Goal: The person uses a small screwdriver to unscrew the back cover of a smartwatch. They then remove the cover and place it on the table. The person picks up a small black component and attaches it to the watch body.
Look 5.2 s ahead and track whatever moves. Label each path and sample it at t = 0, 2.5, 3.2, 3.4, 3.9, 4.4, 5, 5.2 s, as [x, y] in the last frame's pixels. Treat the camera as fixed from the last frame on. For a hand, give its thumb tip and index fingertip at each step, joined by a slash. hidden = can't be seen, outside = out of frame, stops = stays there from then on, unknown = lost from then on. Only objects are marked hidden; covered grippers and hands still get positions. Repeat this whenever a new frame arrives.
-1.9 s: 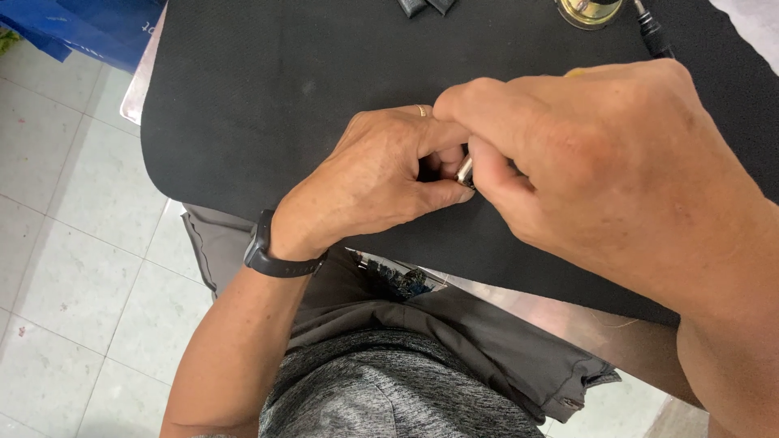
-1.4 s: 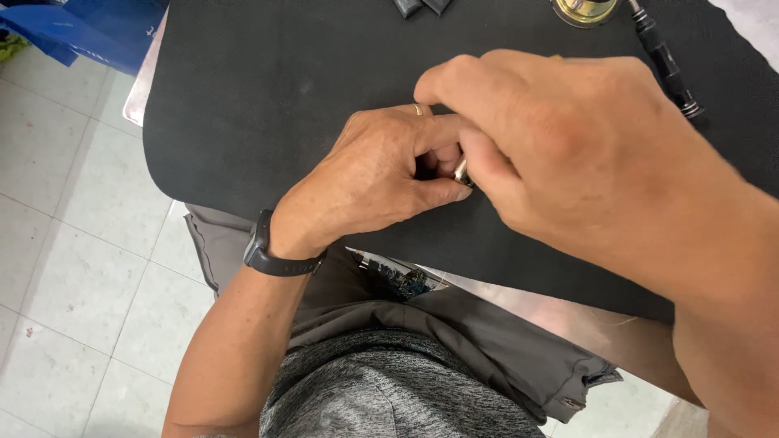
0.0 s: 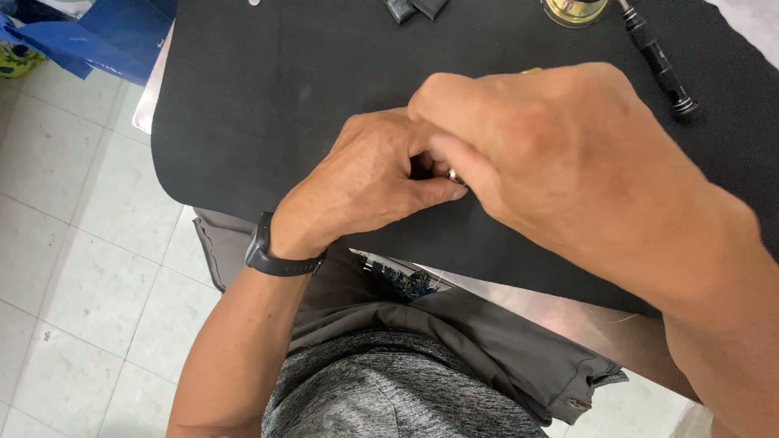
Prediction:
gold smartwatch body: [455, 175] [454, 135] outside outside outside [486, 4] [567, 10] [552, 19]
gold screwdriver with purple band: [532, 71] [689, 188] [662, 131] [669, 130] [675, 134] [594, 27] [618, 63] [605, 76]
left hand: [452, 183]/[431, 179] [443, 164]/[455, 96] [497, 20]/outside [471, 11]/outside [414, 43]/outside [467, 24]/outside [569, 34]/outside outside
right hand: [464, 127]/[461, 151] [718, 170]/[749, 85] [638, 137]/[702, 42] [639, 131]/[704, 41] [724, 95]/[751, 34] [546, 22]/[540, 13] outside outside

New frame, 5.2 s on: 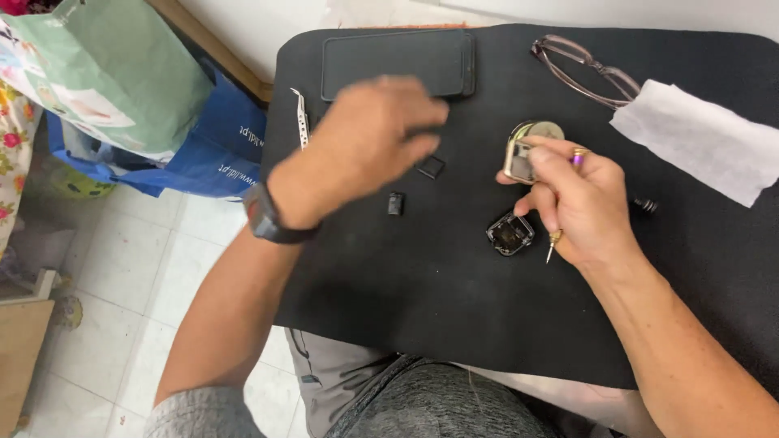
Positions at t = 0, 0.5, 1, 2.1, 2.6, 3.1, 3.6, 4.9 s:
gold smartwatch body: [521, 161] [509, 164] [507, 169] [502, 187] [503, 178] [496, 178] [503, 181] [527, 185]
gold screwdriver with purple band: [564, 207] [559, 203] [558, 191] [552, 190] [555, 189] [545, 195] [546, 198] [557, 192]
small black watch battery: [396, 203] [396, 203] [422, 194] [489, 189] [494, 182] [495, 179] [497, 180] [513, 182]
left hand: [434, 146]/[441, 119] [438, 173]/[453, 156] [424, 202]/[429, 193] [494, 190]/[500, 181] [494, 195]/[497, 174] [484, 191]/[495, 184] [484, 191]/[495, 174] [495, 200]/[513, 160]
right hand: [534, 153]/[516, 152] [514, 170]/[512, 140] [512, 177]/[512, 141] [516, 182]/[500, 159] [518, 179]/[507, 159] [499, 191]/[490, 167] [503, 186]/[496, 191] [509, 189]/[514, 218]

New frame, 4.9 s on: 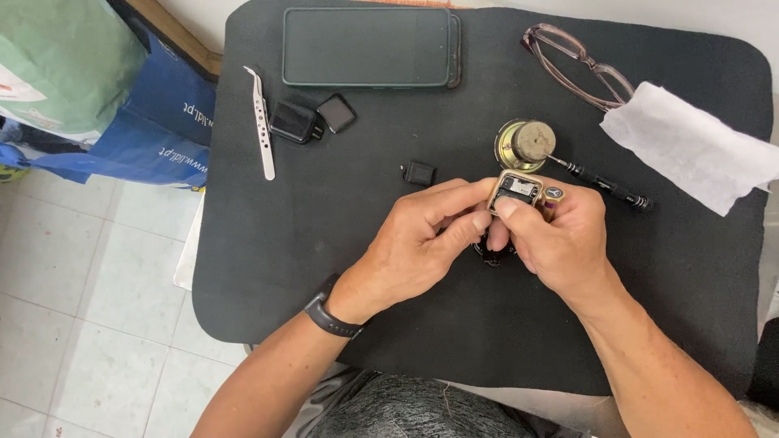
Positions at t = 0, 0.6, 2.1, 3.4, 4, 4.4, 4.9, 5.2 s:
gold smartwatch body: [516, 195] [515, 202] [515, 201] [520, 187] [500, 198] [506, 202] [490, 206] [488, 203]
gold screwdriver with purple band: [550, 204] [549, 209] [547, 205] [556, 195] [531, 233] [530, 235] [538, 237] [526, 210]
black square watch screen cover: [336, 113] [336, 113] [336, 113] hidden [512, 201] [506, 203] [491, 208] [487, 205]
left hand: [485, 214]/[507, 171] [481, 213]/[503, 182] [479, 209]/[497, 188] [402, 141]/[427, 114] [491, 219]/[509, 213] [508, 230]/[513, 196] [487, 234]/[500, 183] [482, 227]/[503, 179]
right hand: [498, 199]/[503, 231] [492, 206]/[499, 234] [486, 207]/[496, 247] [502, 191]/[498, 208] [521, 189]/[473, 206] [531, 180]/[477, 218] [515, 181]/[500, 235] [484, 216]/[467, 189]

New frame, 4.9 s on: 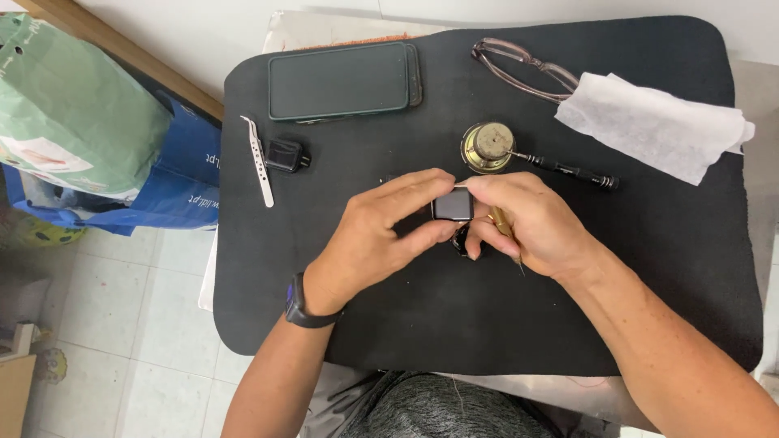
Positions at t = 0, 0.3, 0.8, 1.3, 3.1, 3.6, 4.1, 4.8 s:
gold smartwatch body: [453, 203] [452, 201] [448, 207] [445, 211] [349, 142] [420, 182] [382, 246] [344, 246]
gold screwdriver with purple band: [503, 225] [489, 202] [477, 218] [481, 230] hidden hidden hidden [453, 284]
black square watch screen cover: [452, 204] [449, 202] [441, 213] [437, 219] [337, 143] [412, 184] [374, 248] hidden
left hand: [452, 228]/[453, 180] [447, 222]/[453, 177] [429, 221]/[431, 187] [426, 226]/[433, 198] [330, 137]/[357, 155] [406, 177]/[432, 177] [405, 251]/[371, 226] [309, 245]/[318, 235]
right hand: [473, 178]/[469, 228] [452, 213]/[436, 191] [456, 220]/[435, 194] [449, 227]/[446, 203] unknown

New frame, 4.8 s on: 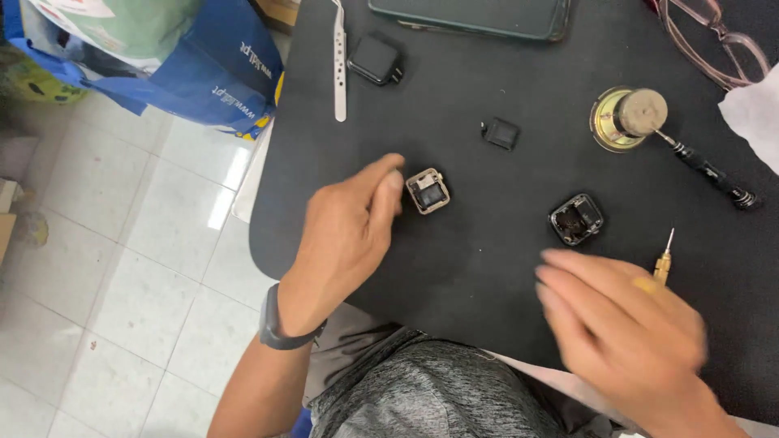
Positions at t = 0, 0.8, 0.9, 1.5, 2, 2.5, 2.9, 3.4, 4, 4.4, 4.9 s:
small black watch battery: [430, 196] [435, 199] [437, 203] [437, 200] [438, 195] [441, 190] [438, 195] [434, 200] [429, 205] [434, 201] [447, 203]
left hand: [390, 179]/[397, 170] [424, 214]/[414, 174] [423, 215]/[415, 174] [423, 218]/[419, 166] [426, 221]/[420, 168] [440, 207]/[445, 187] [433, 199]/[407, 208] [424, 192]/[412, 198] [435, 201]/[447, 203] [436, 206]/[434, 196] [436, 204]/[442, 181]
right hand: [553, 280]/[545, 276] [443, 209]/[427, 191] [441, 210]/[428, 199] [444, 201]/[426, 199] [447, 191]/[436, 189] [455, 201]/[457, 191] [455, 219]/[448, 179] [448, 214]/[447, 183] [444, 215]/[448, 195] [444, 213]/[445, 195] [464, 212]/[456, 199]

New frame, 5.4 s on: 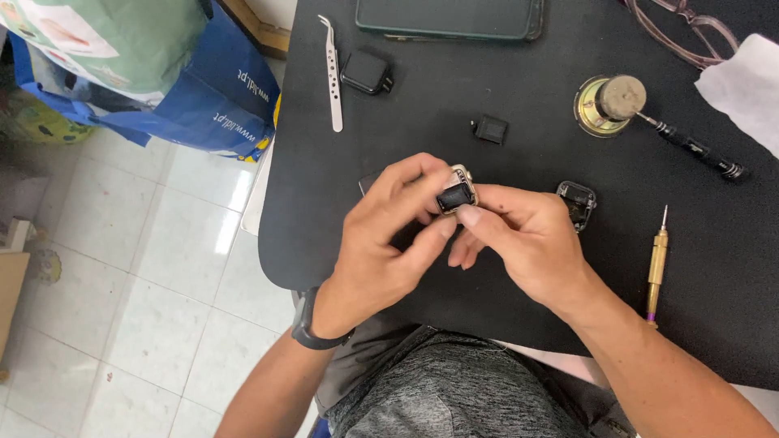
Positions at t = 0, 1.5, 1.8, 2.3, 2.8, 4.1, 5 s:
gold smartwatch body: [454, 191] [440, 203] [445, 202] [452, 197] [459, 189] [488, 193] [470, 195]
small black watch battery: [454, 197] [441, 207] [447, 208] [456, 199] [463, 193] [487, 199] hidden
black square watch screen cover: [364, 187] [364, 187] [364, 187] [364, 187] [364, 187] [378, 185] [471, 195]
left hand: [445, 212]/[449, 172] [448, 209]/[454, 190] [448, 208]/[452, 177] [444, 209]/[446, 166] [453, 205]/[450, 159] [378, 198]/[378, 170] [440, 207]/[470, 198]
right hand: [462, 211]/[441, 215] [460, 211]/[443, 211] [464, 211]/[449, 204] [461, 208]/[452, 195] [467, 203]/[460, 194] [479, 205]/[463, 195] [497, 180]/[448, 210]

